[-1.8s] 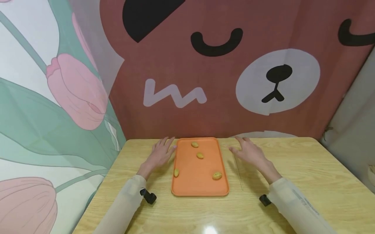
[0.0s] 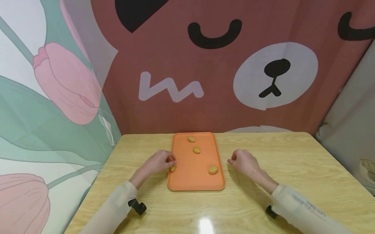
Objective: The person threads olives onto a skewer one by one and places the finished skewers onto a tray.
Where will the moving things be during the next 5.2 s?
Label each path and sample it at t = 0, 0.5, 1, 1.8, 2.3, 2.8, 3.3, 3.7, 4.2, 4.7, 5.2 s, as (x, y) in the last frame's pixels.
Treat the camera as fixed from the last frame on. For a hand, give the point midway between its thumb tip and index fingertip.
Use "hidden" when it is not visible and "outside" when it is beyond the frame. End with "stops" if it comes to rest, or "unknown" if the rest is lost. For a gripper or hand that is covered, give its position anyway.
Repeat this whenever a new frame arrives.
thin wooden skewer: (233, 163) (233, 163) (233, 164) (229, 156) (216, 149) (213, 153) (212, 152) (209, 155) (206, 157) stops
green olive: (173, 168) (173, 167) (174, 167) (173, 154) (171, 149) (171, 147) (169, 143) (171, 143) (175, 145) stops
left hand: (178, 163) (177, 169) (177, 168) (177, 155) (174, 149) (173, 145) (170, 141) (172, 141) (176, 143) (176, 143) (178, 145)
right hand: (232, 163) (235, 166) (238, 166) (234, 163) (225, 161) (225, 159) (226, 159) (223, 162) (222, 164) stops

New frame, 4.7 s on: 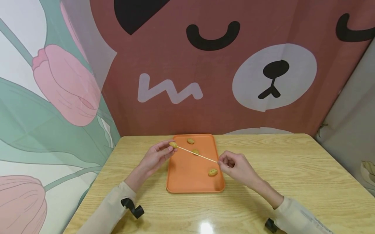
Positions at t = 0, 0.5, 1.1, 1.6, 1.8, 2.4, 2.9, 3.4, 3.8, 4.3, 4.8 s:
thin wooden skewer: (205, 157) (204, 159) (204, 160) (205, 159) (205, 158) (201, 157) (199, 159) (196, 154) (194, 152) (193, 151) (190, 155)
green olive: (173, 144) (174, 146) (175, 147) (177, 148) (178, 146) (181, 149) (182, 151) (171, 148) (171, 147) (171, 147) (175, 152)
left hand: (175, 145) (176, 147) (177, 148) (178, 148) (179, 148) (182, 150) (182, 152) (172, 149) (172, 148) (172, 148) (176, 151)
right hand: (221, 165) (220, 167) (219, 168) (218, 167) (218, 167) (214, 165) (212, 165) (218, 160) (219, 158) (218, 158) (215, 163)

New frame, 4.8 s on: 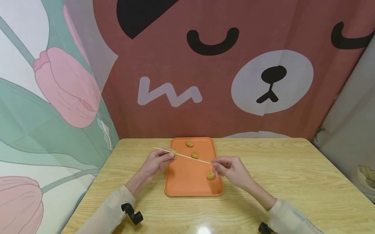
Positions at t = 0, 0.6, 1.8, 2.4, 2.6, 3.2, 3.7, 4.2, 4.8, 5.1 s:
thin wooden skewer: (189, 157) (188, 161) (185, 164) (188, 160) (190, 157) (210, 147) (222, 151) stops
green olive: (174, 154) (178, 158) (189, 165) (192, 162) (194, 159) (213, 149) (225, 154) stops
green olive: (211, 175) (211, 175) (211, 175) (211, 175) (211, 175) (211, 175) (213, 175) (213, 175) (210, 165) (202, 158)
left hand: (175, 154) (180, 159) (190, 166) (192, 161) (191, 158) (201, 164) (215, 174) (216, 176) (211, 165) (202, 157)
right hand: (214, 165) (212, 169) (207, 174) (211, 171) (213, 169) (231, 162) (243, 165) stops

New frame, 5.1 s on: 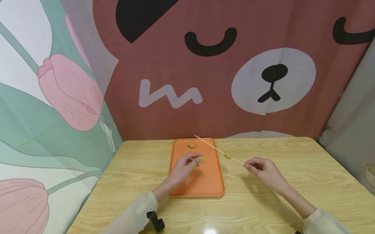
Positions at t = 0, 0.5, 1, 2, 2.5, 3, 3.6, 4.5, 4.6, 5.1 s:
thin wooden skewer: (224, 153) (221, 156) (217, 162) (215, 159) (214, 160) (214, 160) (213, 162) (211, 166) (210, 166) (207, 164)
green olive: (228, 156) (225, 159) (222, 165) (221, 162) (220, 163) (220, 163) (220, 165) (213, 168) stops
green olive: (202, 159) (184, 147) (179, 145) (179, 143) (178, 142) (178, 143) (178, 145) (178, 147) (178, 147) (177, 143)
left hand: (203, 158) (186, 146) (181, 143) (179, 140) (178, 140) (179, 140) (180, 143) (179, 144) (179, 143) (178, 140)
right hand: (247, 167) (246, 169) (244, 172) (244, 171) (243, 171) (242, 171) (242, 173) (234, 177) (233, 178) (225, 175)

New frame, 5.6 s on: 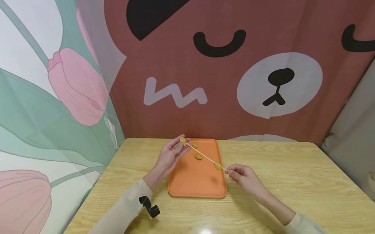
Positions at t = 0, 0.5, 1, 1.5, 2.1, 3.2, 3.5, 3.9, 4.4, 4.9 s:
green olive: (217, 166) (218, 164) (218, 165) (218, 166) (217, 167) (217, 168) (217, 169) (216, 170) (214, 173) (215, 169)
green olive: (183, 140) (182, 141) (183, 141) (184, 141) (184, 143) (185, 145) (185, 146) (185, 149) (188, 150) (195, 154)
left hand: (184, 139) (184, 140) (185, 141) (186, 141) (187, 143) (187, 146) (188, 147) (188, 149) (191, 150) (198, 154)
right hand: (229, 173) (229, 170) (229, 170) (229, 171) (228, 172) (227, 173) (227, 174) (226, 175) stops

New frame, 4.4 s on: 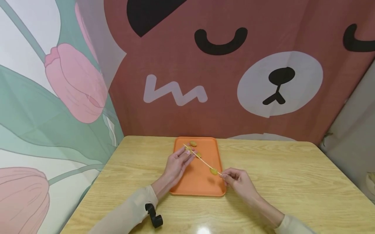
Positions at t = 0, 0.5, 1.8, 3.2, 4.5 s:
thin wooden skewer: (208, 165) (207, 162) (206, 161) (224, 144) (232, 146)
green olive: (213, 172) (214, 168) (211, 167) (229, 149) (235, 149)
green olive: (187, 149) (194, 152) (202, 159) (219, 140) (227, 142)
left hand: (191, 149) (197, 153) (204, 158) (201, 143) (201, 152)
right hand: (223, 176) (223, 174) (220, 173) (241, 156) (248, 156)

